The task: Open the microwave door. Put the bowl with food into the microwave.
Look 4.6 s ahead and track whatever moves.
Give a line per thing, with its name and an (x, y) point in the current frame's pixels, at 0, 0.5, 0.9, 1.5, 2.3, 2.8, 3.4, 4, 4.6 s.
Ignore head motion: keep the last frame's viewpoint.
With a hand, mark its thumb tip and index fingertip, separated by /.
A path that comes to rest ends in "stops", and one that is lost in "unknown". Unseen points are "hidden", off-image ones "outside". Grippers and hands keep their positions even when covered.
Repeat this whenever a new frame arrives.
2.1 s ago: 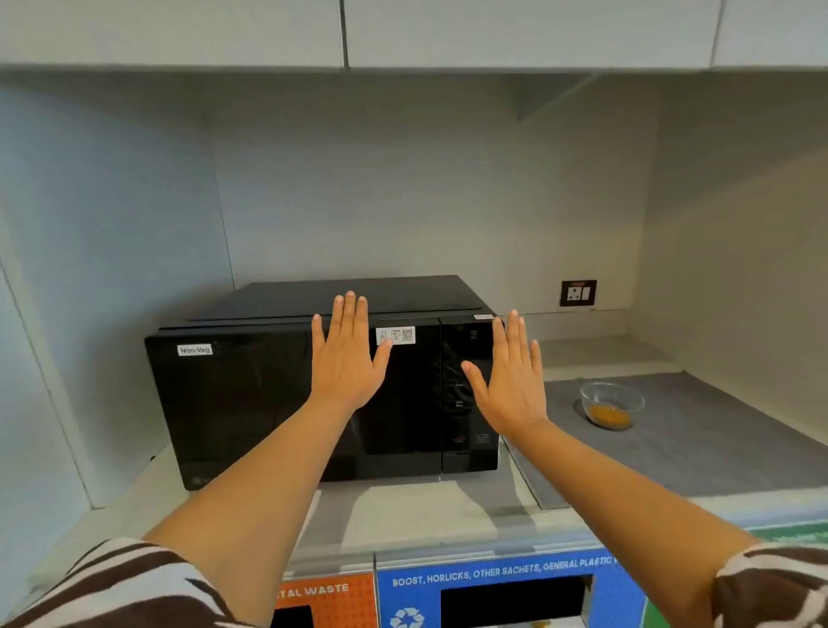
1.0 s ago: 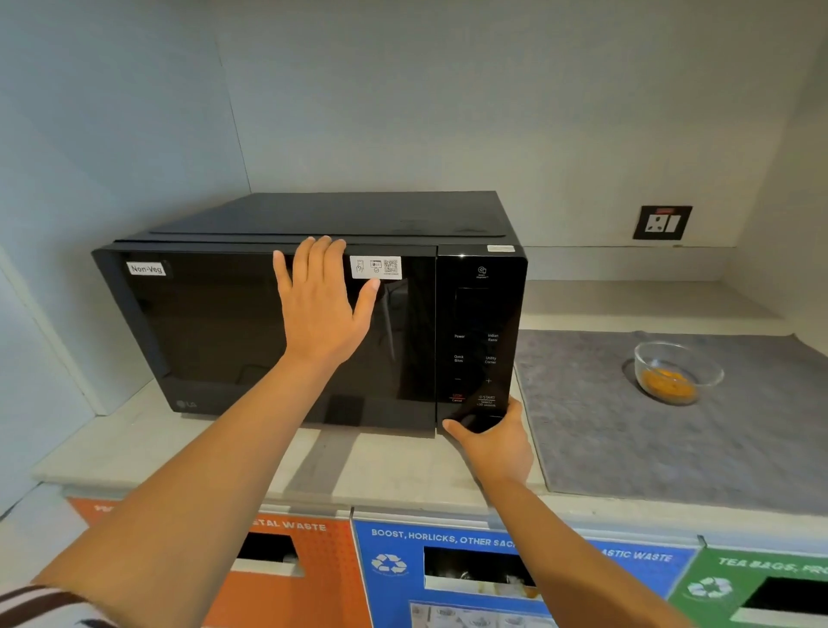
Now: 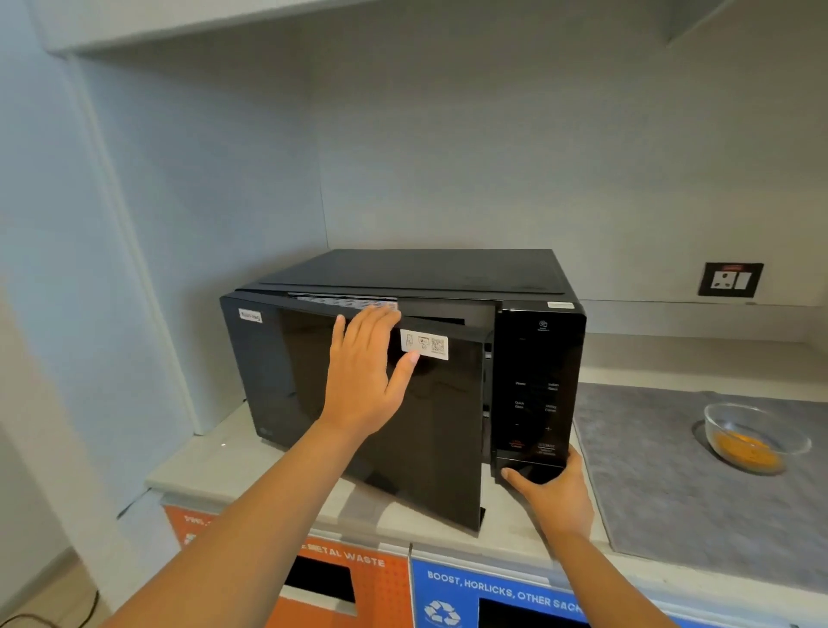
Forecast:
black microwave door: (352, 401) (265, 472) (142, 533) (119, 496) (101, 477) (90, 478) (196, 409) stops
left hand: (413, 346)/(399, 312) (250, 383)/(282, 359) (146, 393)/(160, 396) (97, 428)/(108, 368) (51, 402)/(87, 340) (77, 403)/(101, 327) (345, 426)/(351, 382) (550, 512)/(556, 468) (701, 485)/(680, 460)
right hand: (501, 467)/(554, 443) (501, 471)/(552, 449) (509, 476)/(559, 468) (510, 474)/(571, 467) (507, 476)/(566, 464) (507, 472)/(574, 461) (510, 488)/(599, 475) (652, 505)/(745, 498) (764, 469)/(804, 451)

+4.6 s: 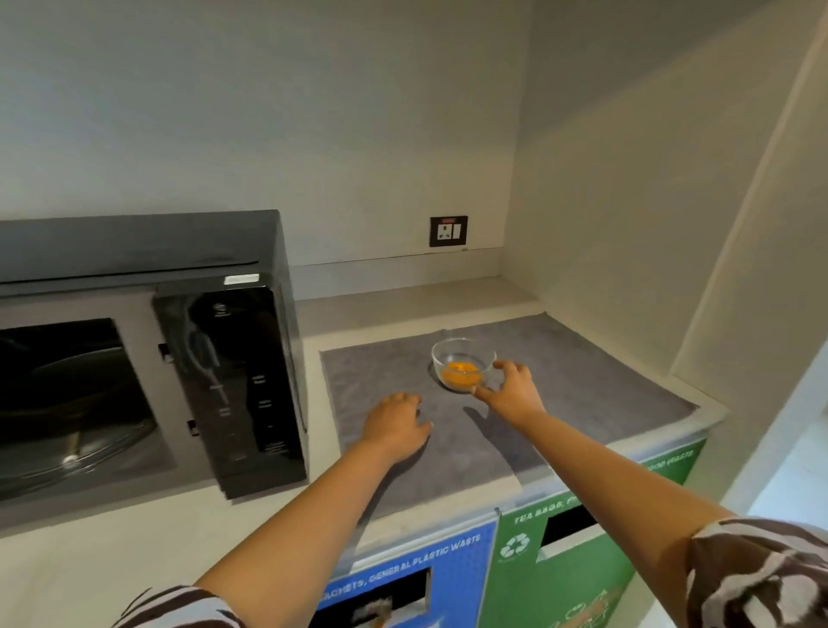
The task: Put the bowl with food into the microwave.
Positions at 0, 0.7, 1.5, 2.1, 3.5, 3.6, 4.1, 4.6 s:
glass bowl with orange food: (463, 365) (465, 362) (454, 408) (394, 535) outside outside outside (35, 383)
left hand: (431, 420)/(418, 401) (423, 414)/(414, 398) (369, 502)/(367, 485) outside/(289, 604) outside outside outside outside/(27, 358)
right hand: (471, 389)/(494, 365) (466, 380)/(480, 377) (450, 433)/(468, 430) (389, 582)/(415, 589) outside outside outside/(19, 394) (65, 390)/(91, 342)

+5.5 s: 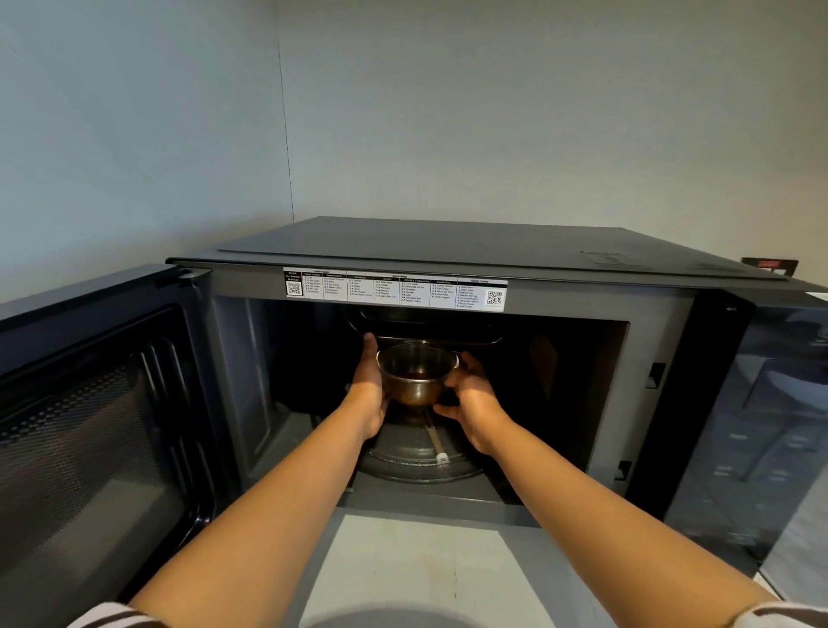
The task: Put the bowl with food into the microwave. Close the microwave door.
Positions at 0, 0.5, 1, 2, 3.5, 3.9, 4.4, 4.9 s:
black microwave door: (91, 453) (91, 453) (91, 453) (91, 453) hidden hidden outside (431, 525)
left hand: (370, 333)/(398, 350) (363, 350)/(369, 368) (355, 354)/(379, 345) unknown
right hand: (442, 379)/(444, 350) (441, 380)/(457, 357) (463, 352)/(480, 331) unknown

